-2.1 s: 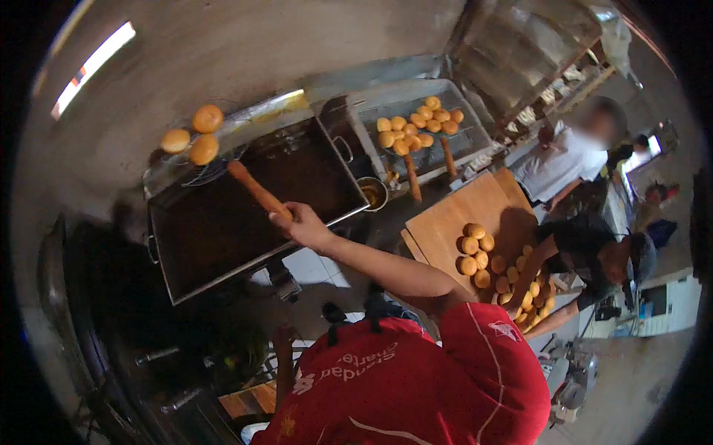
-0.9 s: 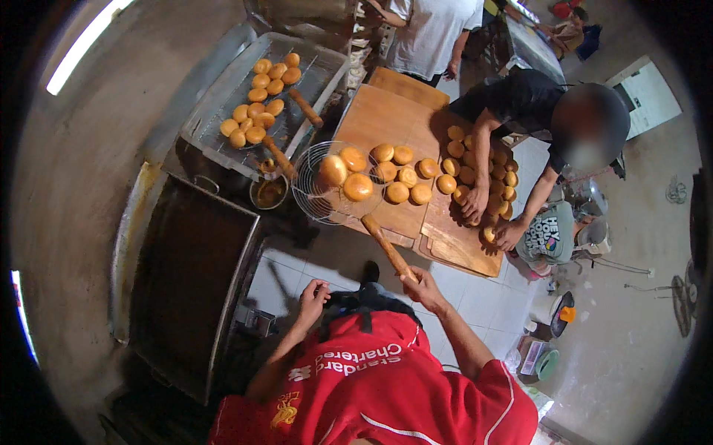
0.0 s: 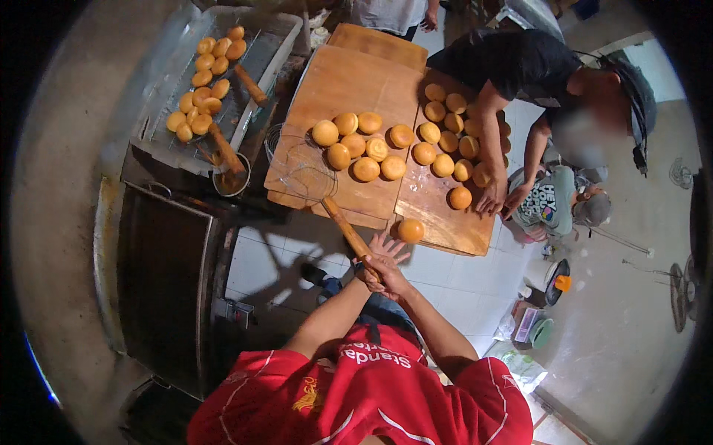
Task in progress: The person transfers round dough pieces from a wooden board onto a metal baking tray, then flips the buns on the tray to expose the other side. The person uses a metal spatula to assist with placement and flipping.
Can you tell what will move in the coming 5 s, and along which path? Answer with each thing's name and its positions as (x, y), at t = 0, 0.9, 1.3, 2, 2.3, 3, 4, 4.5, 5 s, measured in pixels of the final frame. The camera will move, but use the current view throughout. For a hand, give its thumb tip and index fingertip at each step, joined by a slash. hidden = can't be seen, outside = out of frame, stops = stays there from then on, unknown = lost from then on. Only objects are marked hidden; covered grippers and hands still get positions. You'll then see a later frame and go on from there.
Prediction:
wire skimmer with wooden handle: (323, 197) (305, 189) (190, 278) outside outside hidden hidden hidden hidden
wooden dough board: hidden hidden outside outside outside outside (445, 426) (444, 435) (441, 428)
small metal spatula: hidden hidden hidden hidden (363, 403) (363, 403) (353, 412) (397, 424) (391, 423)
left hand: (372, 232)/(386, 231) (351, 256)/(355, 255) (297, 332)/(295, 328) (311, 383)/(305, 378) (362, 366)/(360, 358) (446, 341)/(443, 335) (428, 358)/(422, 348) (437, 357)/(430, 354) (441, 353)/(431, 349)
right hand: (370, 257)/(356, 264) (360, 249)/(354, 251) (285, 292)/(284, 281) outside outside (353, 390)/(349, 388) (353, 411)/(346, 411) (395, 433)/(393, 430) (391, 432)/(390, 429)

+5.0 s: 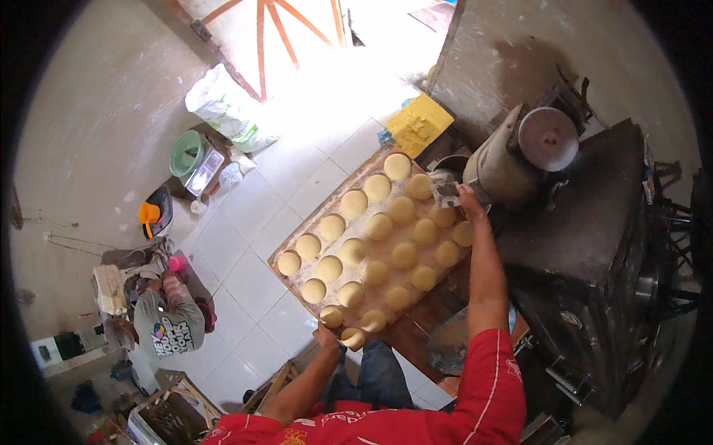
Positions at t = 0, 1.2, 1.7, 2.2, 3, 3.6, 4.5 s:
wooden dough board: (377, 245) (473, 439) (499, 444) (514, 436) (524, 419) (513, 404) (514, 407)
small metal spatula: (446, 194) (484, 393) outside (510, 444) (491, 441) (528, 415) (528, 397)
round dough piece: (463, 234) (523, 390) (524, 430) (526, 423) (535, 410) (520, 392) (542, 425)
round dough piece: hidden (496, 379) outside outside (531, 439) (532, 440) outside
round dough piece: hidden (478, 407) outside (491, 437) (497, 425) (478, 411) (478, 411)
round dough piece: hidden (459, 419) outside (471, 444) (462, 431) (456, 422) (457, 424)
round dough piece: hidden (440, 415) (455, 444) (467, 436) (473, 424) (452, 411) (453, 413)
round dough piece: hidden (458, 394) (479, 433) (488, 425) (493, 413) (475, 397) (475, 398)
round dough piece: hidden (478, 371) (501, 421) (508, 415) (514, 401) (499, 384) (498, 384)
round dough piece: hidden (499, 348) (523, 411) (526, 408) (532, 392) (520, 374) (520, 372)
round dough piece: hidden (462, 359) (503, 408) (512, 403) (516, 388) (502, 368) (501, 369)
round dough piece: hidden (435, 386) (474, 420) (486, 413) (491, 400) (473, 382) (473, 384)
round dough piece: hidden (416, 408) (449, 431) (465, 424) (469, 411) (450, 395) (449, 400)
round dough piece: hidden (391, 399) (445, 416) (466, 410) (469, 396) (451, 378) (451, 385)
round dough piece: hidden (415, 372) (474, 403) (492, 398) (496, 383) (480, 362) (480, 366)
round dough piece: hidden (485, 333) (526, 397) (532, 395) (537, 378) (525, 357) (525, 356)
round dough piece: hidden (461, 321) (525, 382) (535, 381) (538, 364) (528, 340) (528, 340)
round dough piece: hidden (434, 345) (502, 389) (516, 387) (519, 371) (506, 348) (505, 351)
round dough piece: hidden (385, 362) (471, 386) (496, 384) (499, 367) (485, 344) (484, 351)
round dough piece: hidden (362, 391) (438, 400) (467, 397) (470, 382) (453, 361) (455, 371)
round dough piece: hidden (412, 333) (503, 374) (521, 374) (524, 356) (513, 331) (513, 335)
left hand: (317, 317)/(328, 320) (336, 329)/(352, 323) (473, 367)/(469, 361) (509, 371)/(503, 367) (514, 350)/(508, 348) (504, 324)/(495, 319) (505, 334)/(494, 329)
right hand: (458, 184)/(454, 183) (484, 399)/(490, 390) outside outside outside (529, 420)/(530, 419) (529, 403)/(528, 403)

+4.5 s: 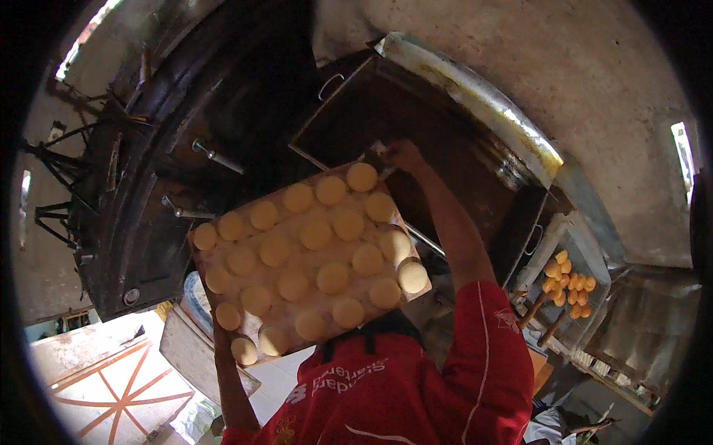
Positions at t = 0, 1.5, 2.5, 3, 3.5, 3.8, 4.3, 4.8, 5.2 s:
small metal spatula: (377, 159) (416, 158) (412, 125) (405, 206) (422, 121) (447, 170) (418, 216) (418, 195) (439, 140)
round dough piece: (361, 177) (358, 137) stops
round dough piece: (380, 207) (385, 207) (385, 154) (385, 154) (385, 154) hidden hidden hidden hidden
round dough piece: (394, 245) (407, 235) (404, 235) (418, 237) (448, 247) stops
round dough piece: (412, 277) (426, 261) (426, 262) (427, 248) (422, 250) (421, 243) (419, 227) (416, 206) (376, 132)
round dough piece: (384, 293) (400, 282) (403, 282) (405, 270) (400, 272) (398, 269) (396, 265) (393, 260) (402, 259)
round dough piece: (367, 259) (383, 249) (379, 253) (381, 237) (375, 243) (373, 240) (369, 236) (364, 231) (374, 229)
round dough piece: (349, 224) (360, 214) (353, 221) (359, 206) (348, 211) (346, 209) (342, 205) (338, 202) (346, 201)
round dough piece: (330, 190) (340, 182) (328, 195) (337, 175) (323, 184) (321, 183) (318, 181) (314, 179) (320, 177)
round dough piece: (315, 233) (330, 229) (324, 240) (327, 219) (317, 229) (315, 227) (312, 224) (308, 220) (317, 219)
round dough piece: (332, 277) (350, 268) (349, 279) (349, 259) (344, 269) (342, 267) (339, 263) (335, 260) (344, 257)
round dough piece: (348, 311) (366, 302) (372, 309) (370, 292) (368, 299) (367, 296) (364, 292) (361, 287) (369, 286)
round dough piece: (311, 324) (330, 317) (338, 330) (334, 312) (334, 322) (333, 320) (330, 317) (328, 313) (336, 310)
round dough piece: (293, 284) (311, 279) (314, 295) (312, 274) (307, 287) (306, 285) (304, 281) (301, 277) (309, 276)
round dough piece: (263, 215) (276, 212) (269, 233) (273, 209) (263, 223) (261, 222) (259, 221) (256, 219) (262, 217)
round dough piece: (275, 250) (290, 246) (288, 265) (289, 241) (281, 255) (279, 254) (276, 251) (273, 248) (282, 247)
round dough piece: (257, 299) (275, 298) (279, 318) (274, 295) (274, 312) (273, 310) (270, 308) (268, 305) (276, 303)
round dough piece: (274, 338) (294, 335) (305, 354) (298, 334) (302, 346) (301, 345) (299, 343) (297, 341) (304, 339)
round dough piece: (243, 259) (258, 259) (256, 281) (256, 256) (251, 273) (250, 272) (247, 270) (243, 268) (252, 267)
left hand: (210, 310)/(224, 304) (227, 314)/(242, 306) (234, 342)/(242, 332) (229, 319)/(241, 307) (232, 336)/(244, 324) unknown
right hand: (381, 158)/(388, 154) (434, 151)/(429, 149) (419, 122)/(425, 119) (413, 203)/(410, 200) (438, 121)/(435, 118) (465, 171)/(462, 166) (425, 206)/(421, 200) (428, 194)/(422, 190) (446, 141)/(449, 136)

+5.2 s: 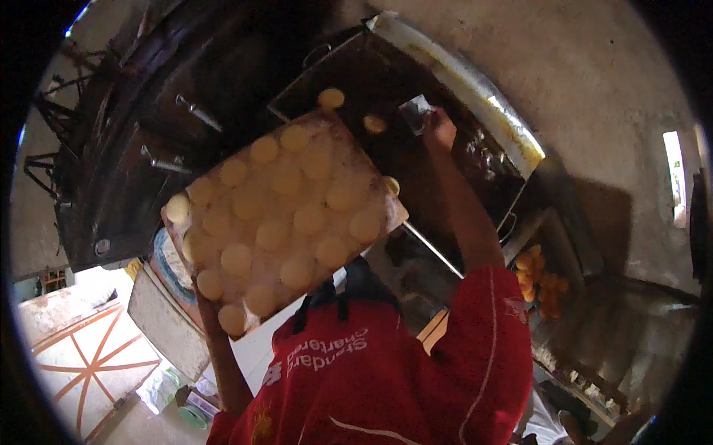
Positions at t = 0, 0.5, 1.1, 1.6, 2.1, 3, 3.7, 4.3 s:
wooden dough board: (282, 219) (280, 215) (280, 222) (279, 219) (284, 224) (281, 231) (275, 236) (281, 237)
small metal spatula: (417, 113) (384, 199) (393, 140) (363, 185) (399, 127) (389, 137) (315, 138) (400, 95)
round dough piece: (365, 226) (368, 225) (374, 125) (365, 93) stops
round dough piece: (342, 195) (346, 187) (337, 198) (345, 191) (388, 130) (342, 117) stops
round dough piece: (316, 164) (323, 152) (313, 168) (320, 160) (320, 169) (378, 140) stops
round dough piece: (294, 138) (301, 128) (289, 141) (298, 135) (297, 143) (291, 153) (304, 147) (364, 117)
round dough piece: (286, 179) (291, 164) (283, 183) (290, 174) (288, 185) (284, 195) (298, 191) (290, 198)
round dough piece: (309, 219) (315, 203) (307, 222) (314, 213) (312, 227) (308, 235) (322, 233) (316, 238)
round dough piece: (331, 251) (335, 237) (330, 253) (336, 247) (335, 260) (332, 271) (343, 266) (340, 270)
round dough piece: (295, 273) (300, 257) (296, 277) (300, 268) (299, 283) (297, 292) (308, 287) (305, 292)
round dough piece: (272, 235) (276, 219) (271, 239) (276, 229) (274, 243) (271, 252) (283, 247) (278, 255)
round dough piece: (264, 150) (271, 138) (260, 155) (268, 146) (266, 156) (261, 165) (274, 159) (265, 167)
round dough piece: (233, 171) (239, 159) (229, 178) (237, 167) (234, 178) (229, 190) (242, 180) (235, 191)
round dough piece: (248, 204) (253, 187) (245, 209) (253, 197) (249, 211) (246, 222) (258, 214) (253, 224)
round dough piece: (236, 259) (240, 241) (236, 264) (239, 254) (239, 268) (237, 278) (247, 270) (243, 280)
round dough piece: (261, 299) (263, 283) (262, 304) (265, 295) (264, 309) (262, 317) (271, 312) (270, 320)
round dough piece: (217, 220) (221, 204) (215, 227) (219, 215) (218, 229) (216, 240) (226, 231) (221, 241)
left hand: (198, 285)/(201, 271) (194, 273)/(205, 259) (195, 292)/(202, 277) (193, 279)/(208, 267) (196, 289)/(202, 275) (194, 299)/(206, 285) (198, 295)/(212, 281) (199, 306)/(211, 293)
right hand: (423, 114)/(427, 111) (384, 203)/(380, 200) (401, 139)/(405, 135) (364, 181)/(363, 178) (410, 124)/(416, 122) (394, 138)/(397, 133) (319, 137)/(317, 130) (397, 103)/(402, 104)

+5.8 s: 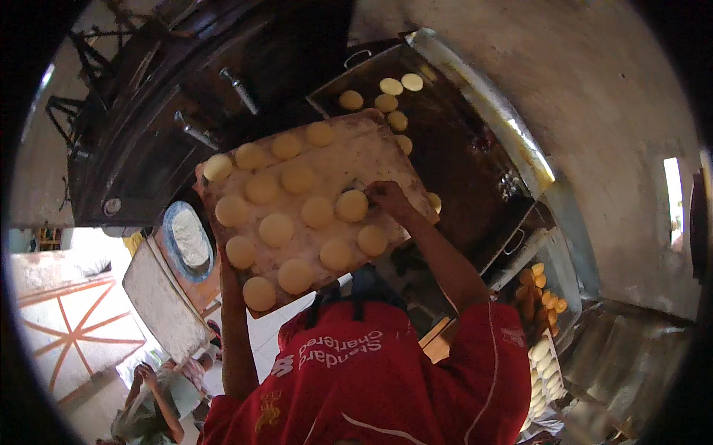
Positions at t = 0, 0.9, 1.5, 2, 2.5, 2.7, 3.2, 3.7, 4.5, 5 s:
wooden dough board: (312, 209) (307, 205) (304, 207) (310, 197) (301, 213) (299, 218) (314, 210) (293, 236) (310, 224) (316, 226)
small metal spatula: (355, 194) (371, 215) (427, 148) (360, 226) (416, 150) (438, 132) (337, 199) (418, 127) (413, 136) (325, 153)
round dough piece: (372, 239) (365, 230) (417, 155) hidden hidden hidden hidden hidden hidden hidden
round dough piece: (335, 255) (330, 246) (313, 260) (344, 233) (408, 156) (397, 149) hidden hidden hidden hidden
round dough piece: (317, 212) (310, 206) (294, 220) (322, 194) (292, 225) (294, 226) (328, 208) (399, 151) hidden hidden
round dough piece: (320, 133) (308, 130) (298, 134) (313, 121) (295, 139) (293, 142) (319, 133) (286, 165) (404, 141) (429, 142)
round dough piece: (285, 146) (276, 144) (263, 151) (282, 135) (259, 158) (260, 160) (288, 146) (252, 185) (274, 174) (294, 165)
round dough piece: (297, 177) (289, 174) (275, 184) (297, 163) (272, 190) (273, 192) (304, 176) (266, 222) (285, 212) (305, 202)
round dough piece: (275, 229) (269, 225) (255, 238) (282, 214) (254, 245) (258, 247) (287, 229) (251, 277) (264, 262) (283, 255)
round dough piece: (295, 276) (291, 269) (276, 282) (306, 258) (275, 288) (280, 290) (309, 273) (274, 319) (283, 308) (300, 302)
round dough piece: (262, 188) (253, 185) (240, 197) (263, 176) (237, 204) (239, 207) (268, 188) (232, 235) (250, 222) (268, 211)
left hand: (220, 248)/(234, 239) (225, 248)/(233, 238) (212, 257)/(220, 244) (229, 241)/(246, 230) (205, 254)/(224, 245) (213, 273)/(222, 260) (262, 263)/(238, 242) (202, 292)/(221, 282) (212, 275)/(227, 265) (228, 275)/(244, 269)
right hand: (368, 195)/(364, 193) (386, 215)/(384, 210) (439, 150)/(443, 150) (369, 219)/(369, 212) (430, 155)/(434, 150) (438, 140)/(443, 140) (347, 199)/(343, 197) (420, 136)/(426, 133) (420, 142)/(419, 137) (338, 146)/(342, 142)

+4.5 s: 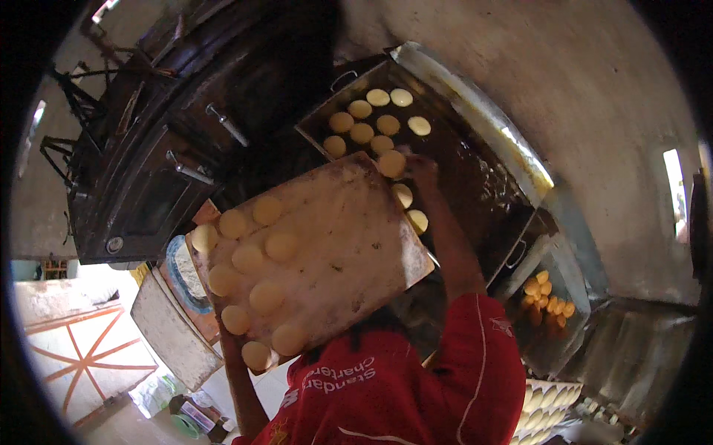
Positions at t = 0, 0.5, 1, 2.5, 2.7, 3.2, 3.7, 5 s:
small metal spatula: (401, 157) (315, 182) (386, 167) (377, 172) (312, 235) (381, 190) (365, 218) (279, 225)
round dough piece: (391, 164) (416, 162) hidden hidden hidden hidden hidden hidden
round dough piece: (266, 209) (285, 199) (374, 169) hidden hidden hidden hidden hidden
round dough piece: (281, 246) (299, 235) (282, 244) hidden hidden hidden hidden hidden
round dough piece: (265, 296) (282, 288) (266, 296) (271, 279) (285, 268) (370, 194) hidden hidden
round dough piece: (287, 338) (303, 332) (290, 337) (295, 321) (311, 309) (293, 317) (304, 301) hidden
round dough piece: (247, 258) (263, 247) (248, 257) (250, 241) (263, 229) (246, 241) (253, 223) (266, 239)
left hand: (216, 312)/(230, 300) (231, 312)/(246, 304) (230, 314)/(228, 300) (242, 308)/(234, 294) (238, 293)/(253, 282) (227, 303)/(232, 290) (233, 287)/(242, 276) (234, 304)/(255, 297)
right hand: (408, 162)/(407, 157) (327, 174)/(330, 170) (386, 169)/(386, 165) (385, 174)/(388, 172) (327, 231)/(327, 225) (390, 188)/(388, 187) (380, 213)/(383, 208) (293, 217)/(294, 213)

